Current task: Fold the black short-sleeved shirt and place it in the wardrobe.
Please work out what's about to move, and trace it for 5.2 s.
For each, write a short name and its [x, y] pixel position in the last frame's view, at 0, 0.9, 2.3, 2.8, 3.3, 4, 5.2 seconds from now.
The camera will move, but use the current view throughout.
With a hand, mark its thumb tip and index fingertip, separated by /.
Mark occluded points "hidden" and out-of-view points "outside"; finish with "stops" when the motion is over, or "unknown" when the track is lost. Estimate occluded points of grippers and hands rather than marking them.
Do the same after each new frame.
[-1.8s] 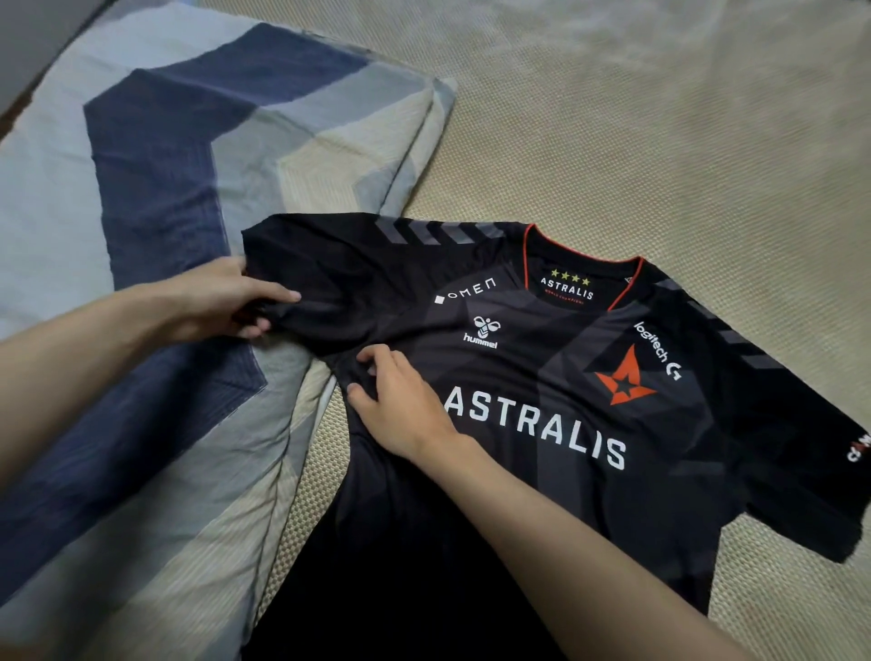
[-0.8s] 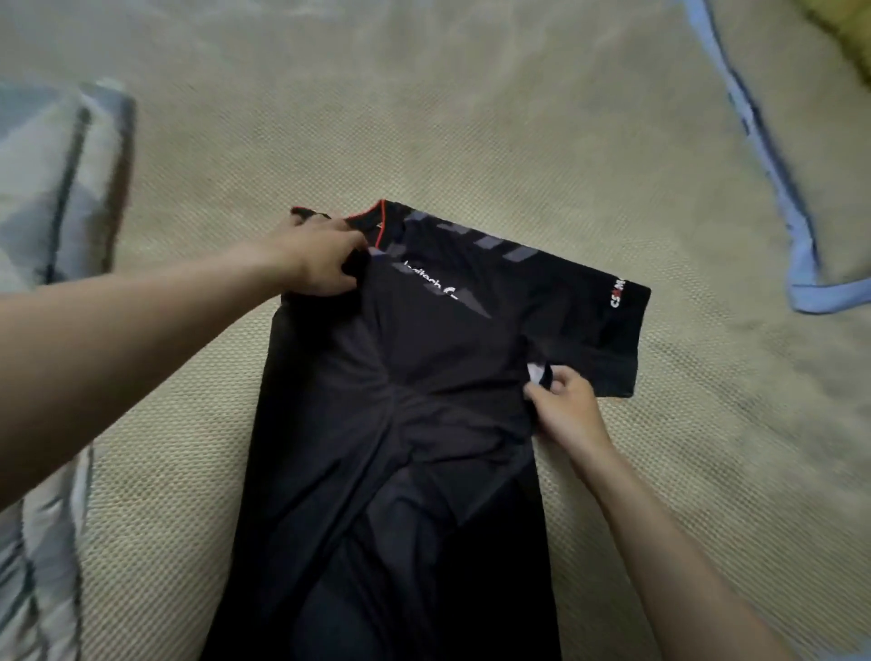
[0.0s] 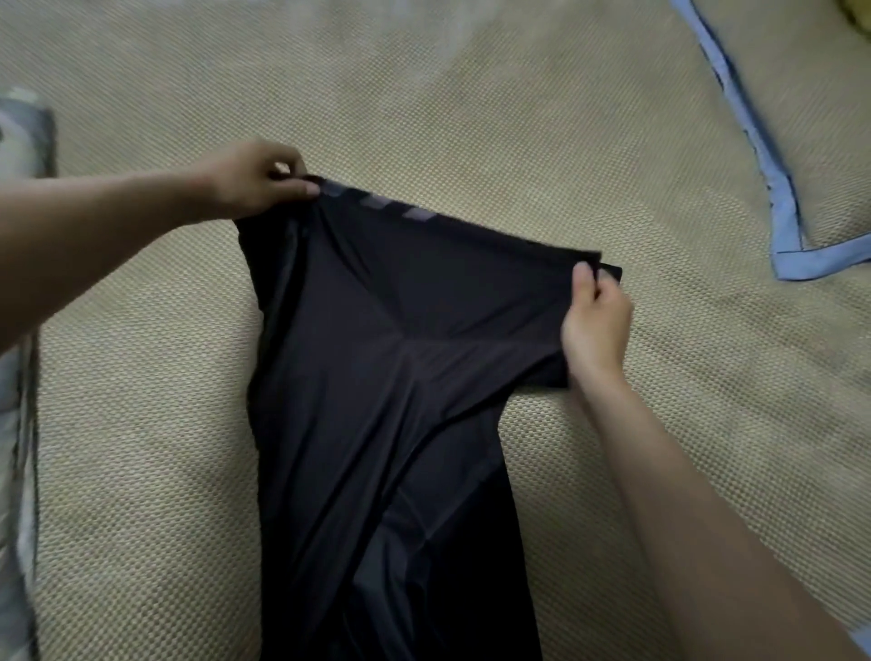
black short-sleeved shirt: [388, 423] [408, 436] [401, 593] [404, 659] [415, 628] [427, 541] [416, 421]
left hand: [320, 189]/[297, 198] [307, 195]/[315, 182] outside outside outside outside [460, 336]/[451, 289]
right hand: [586, 266]/[565, 290] [607, 297]/[612, 280] outside outside outside outside [562, 302]/[571, 307]

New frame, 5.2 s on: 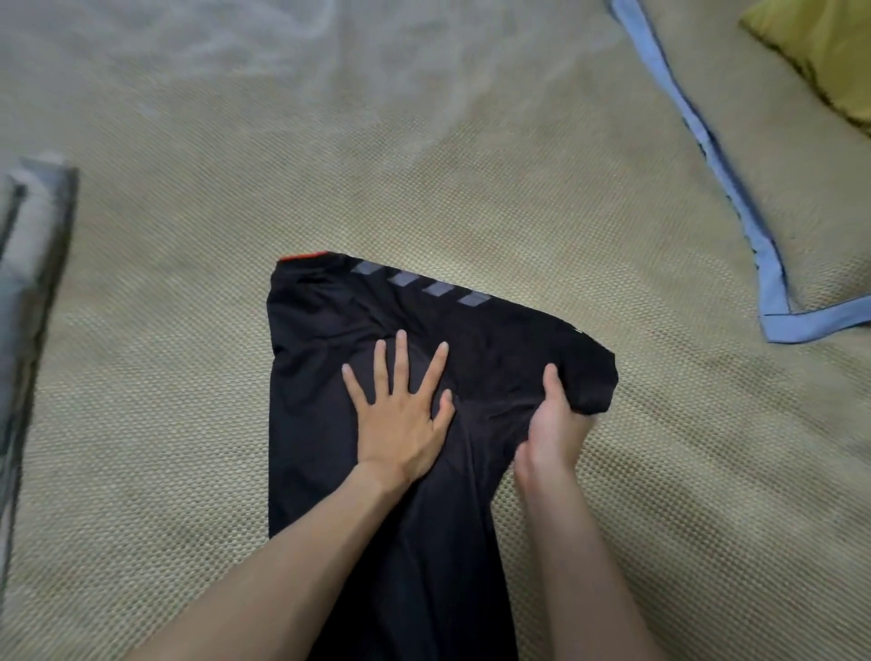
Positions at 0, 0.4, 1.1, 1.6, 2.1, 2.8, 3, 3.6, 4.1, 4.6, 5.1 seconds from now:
black short-sleeved shirt: [401, 477] [383, 486] [358, 393] [390, 554] [397, 545] [400, 658] outside outside outside hidden hidden
left hand: [446, 392]/[439, 345] [258, 365]/[248, 351] [216, 189]/[202, 143] outside [320, 425]/[310, 402] outside [388, 648]/[375, 571] outside/[297, 648] unknown
right hand: [547, 362]/[558, 366] [444, 388]/[448, 369] [399, 199]/[398, 171] outside/[498, 616] [410, 420]/[427, 397] outside [397, 617]/[389, 553] outside/[492, 642] unknown

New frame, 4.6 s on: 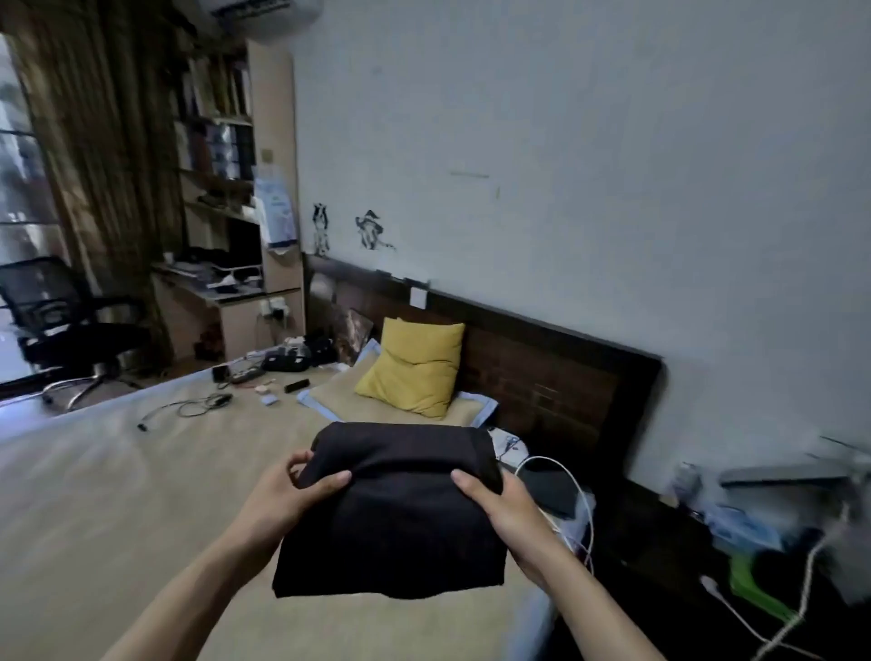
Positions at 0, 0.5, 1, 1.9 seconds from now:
black short-sleeved shirt: [395, 512] [801, 590] hidden hidden
left hand: [354, 480]/[333, 463] [784, 514]/[702, 455] unknown
right hand: [452, 473]/[456, 463] outside unknown

